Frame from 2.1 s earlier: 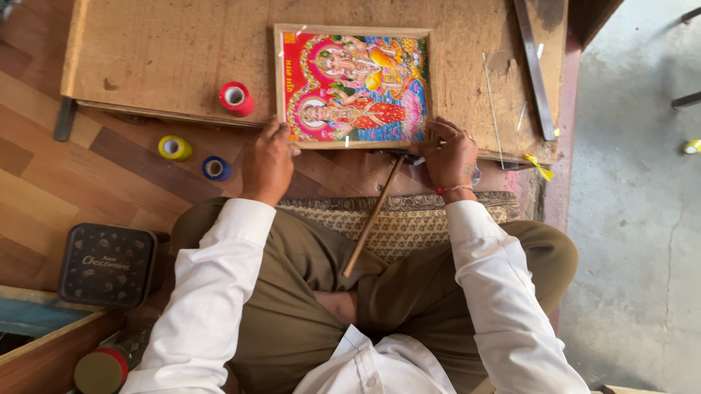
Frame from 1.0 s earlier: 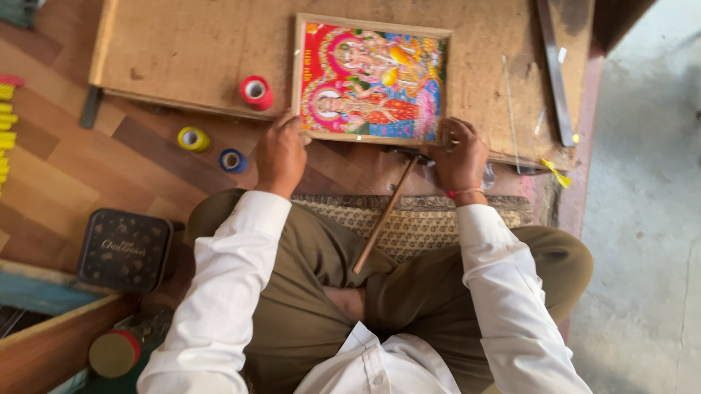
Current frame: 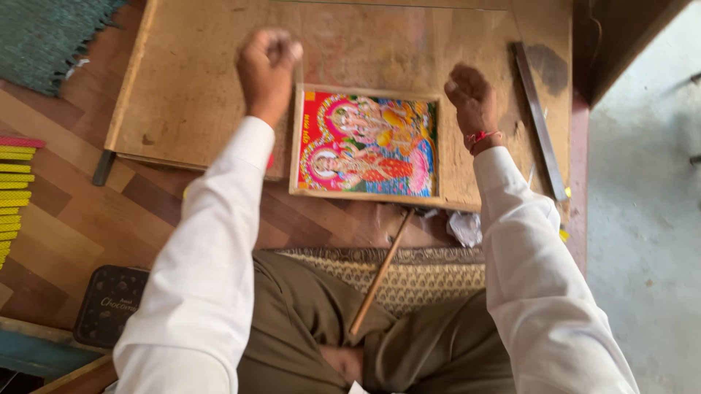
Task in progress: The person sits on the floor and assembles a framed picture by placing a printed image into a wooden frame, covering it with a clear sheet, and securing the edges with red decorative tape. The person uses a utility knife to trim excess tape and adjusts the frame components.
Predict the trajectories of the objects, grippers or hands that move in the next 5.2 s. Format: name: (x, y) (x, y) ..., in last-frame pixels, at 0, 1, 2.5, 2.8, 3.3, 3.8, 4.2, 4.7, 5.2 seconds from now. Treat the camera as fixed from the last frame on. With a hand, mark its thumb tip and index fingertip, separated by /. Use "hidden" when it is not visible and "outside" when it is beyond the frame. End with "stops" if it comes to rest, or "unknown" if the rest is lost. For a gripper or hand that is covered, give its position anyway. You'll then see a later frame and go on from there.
wooden frame with colorful deity picture: (367, 146) (367, 145) (363, 137) (365, 137) (361, 138) (354, 137) (356, 142) (363, 143) (357, 140)
clear glass sheet: (369, 147) (367, 148) (365, 138) (367, 138) (363, 139) (356, 139) (357, 143) (364, 144) (358, 142)
dark brown straightedge: (539, 120) (539, 120) (539, 120) (538, 122) (472, 131) (428, 155) (431, 171) (432, 159) (432, 159)
left hand: (300, 44)/(289, 33) (310, 190)/(300, 160) (298, 186)/(299, 169) (297, 185)/(298, 168) (290, 185)/(294, 167) (287, 186)/(290, 168) (291, 187)/(294, 169) (299, 180)/(303, 161) (303, 192)/(295, 166)
right hand: (446, 75)/(457, 53) (429, 195)/(446, 170) (499, 156)/(522, 143) (535, 173)/(549, 170) (467, 181)/(470, 178) (459, 173)/(471, 167) (425, 229)/(432, 216) (393, 250)/(382, 238) (501, 215)/(523, 188)

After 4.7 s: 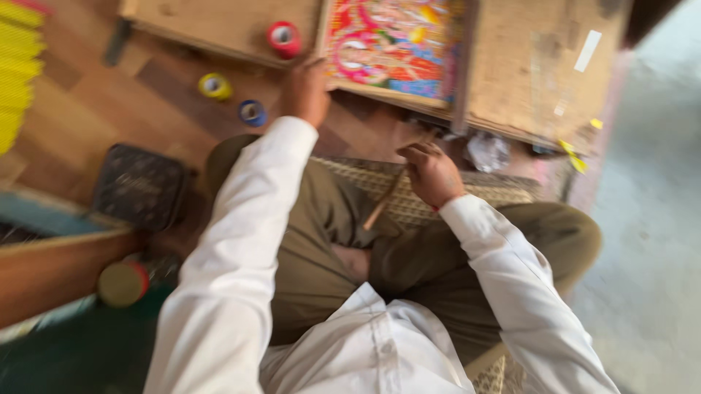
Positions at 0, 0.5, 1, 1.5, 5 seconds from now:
clear glass sheet: (395, 47) (388, 45) (378, 41) (378, 41) hidden
left hand: (323, 79)/(330, 56) (325, 93)/(321, 62) (455, 200)/(462, 181) (467, 189)/(459, 149) (207, 247)/(178, 221)
right hand: (409, 164)/(400, 151) (521, 147)/(549, 120) (572, 159)/(580, 147) (481, 243)/(499, 230) (401, 201)/(414, 153)

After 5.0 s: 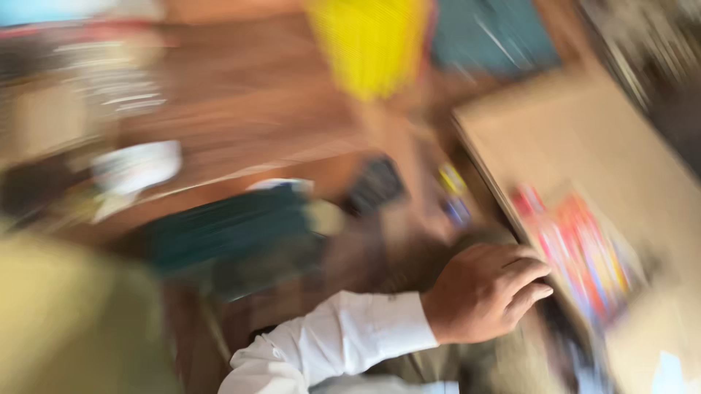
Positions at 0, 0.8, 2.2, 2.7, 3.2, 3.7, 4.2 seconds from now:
clear glass sheet: hidden (566, 279) (574, 264) stops
dark brown straightedge: (623, 339) (623, 339) (623, 324) (617, 326) (615, 326) (610, 326) (606, 330)
green-handled glass cutter: hidden outside outside (601, 366) (601, 365) outside outside
left hand: (543, 287)/(540, 264) (541, 304)/(576, 289) (576, 337)/(631, 305) stops
right hand: (560, 367)/(582, 348) (573, 352)/(614, 355) outside (562, 350)/(585, 359) (562, 351)/(582, 358) outside (614, 383)/(615, 375)

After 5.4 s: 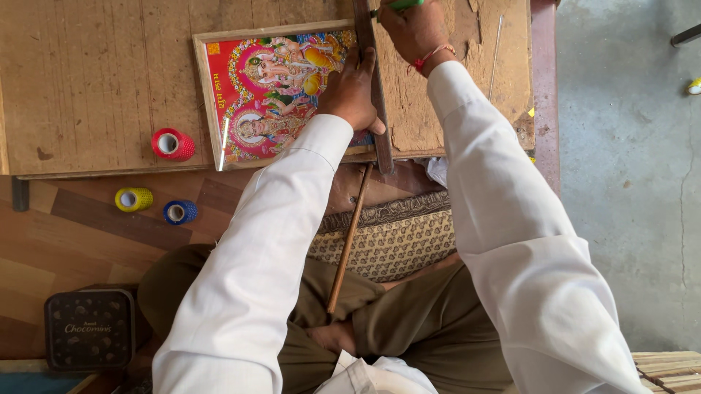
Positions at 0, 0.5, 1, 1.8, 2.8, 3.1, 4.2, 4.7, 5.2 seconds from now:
dark brown straightedge: (375, 85) (374, 92) (382, 102) (384, 79) (371, 77) stops
green-handled glass cutter: hidden hidden (394, 40) (381, 144) (430, 65) (425, 63) (443, 133) (431, 133) (446, 127)
left hand: (381, 134)/(370, 41) (383, 136)/(373, 38) (385, 136)/(373, 39) (350, 143)/(328, 77) (291, 159)/(236, 125) (292, 156)/(232, 120) stops

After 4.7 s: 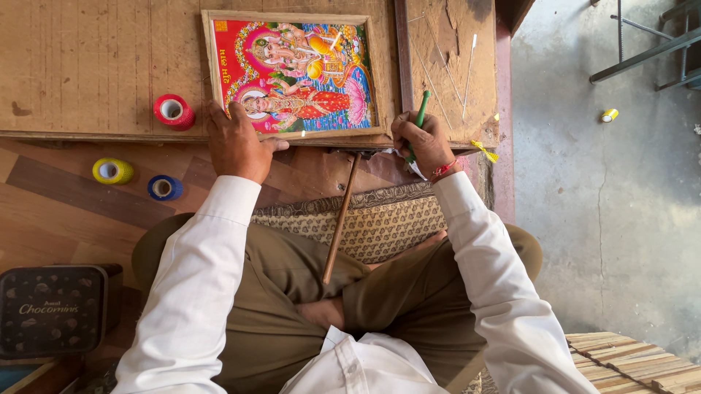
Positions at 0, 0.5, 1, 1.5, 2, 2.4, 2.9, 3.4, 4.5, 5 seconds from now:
dark brown straightedge: (404, 57) (404, 57) (404, 57) (404, 57) (404, 57) (404, 57) (406, 56) (408, 53) (424, 59) (424, 59)
green-handled glass cutter: (417, 126) (429, 123) (419, 120) (389, 128) (385, 125) (395, 119) (411, 124) (430, 106) (477, 57) (475, 49)
small wooden-handled hammer: (342, 217) (342, 217) (342, 217) (342, 217) (342, 217) (342, 217) (342, 217) (351, 194) (317, 177) (311, 183)
left hand: (288, 143)/(232, 104) (287, 141)/(230, 101) (281, 146)/(234, 105) (268, 143)/(233, 101) (260, 142)/(236, 110) (258, 148)/(243, 126) (281, 151)/(253, 112) (352, 229)/(354, 208) (281, 183)/(285, 178) (292, 183)/(287, 165)
right hand: (399, 124)/(398, 129) (411, 113)/(407, 119) (400, 125)/(408, 109) (378, 131)/(380, 116) (380, 126)/(379, 112) (383, 120)/(385, 106) (409, 124)/(413, 108) (418, 96)/(431, 101) (455, 65)/(462, 52) (447, 60)/(455, 49)

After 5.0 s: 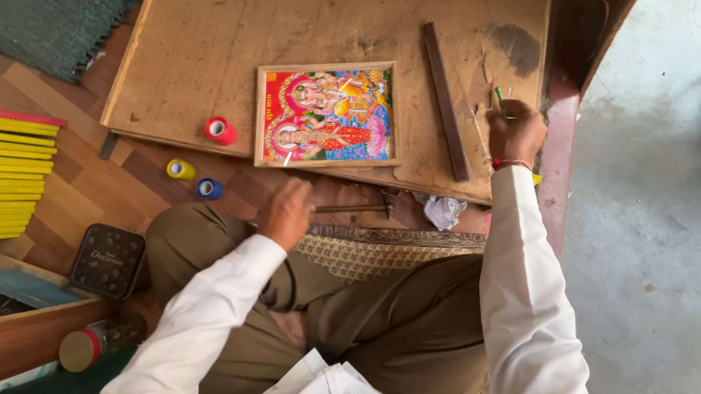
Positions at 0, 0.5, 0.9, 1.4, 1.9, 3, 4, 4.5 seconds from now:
green-handled glass cutter: (502, 103) (507, 124) stops
red dotted tape roll: (220, 130) (220, 130) (240, 132) (313, 202) (314, 206) (242, 183) (248, 185) (248, 180)
left hand: (308, 207)/(306, 190) (242, 153)/(218, 133) (255, 148)/(247, 134) (318, 218)/(317, 203) (325, 217)/(321, 210) (261, 183)/(256, 174) (267, 187)/(258, 176) (266, 178)/(258, 172)
right hand: (487, 113)/(499, 103) (385, 174)/(397, 157) (343, 194)/(349, 174) (329, 202)/(331, 191) (339, 201)/(341, 203) (413, 173)/(414, 176) (419, 171)/(419, 176) (419, 171)/(420, 177)

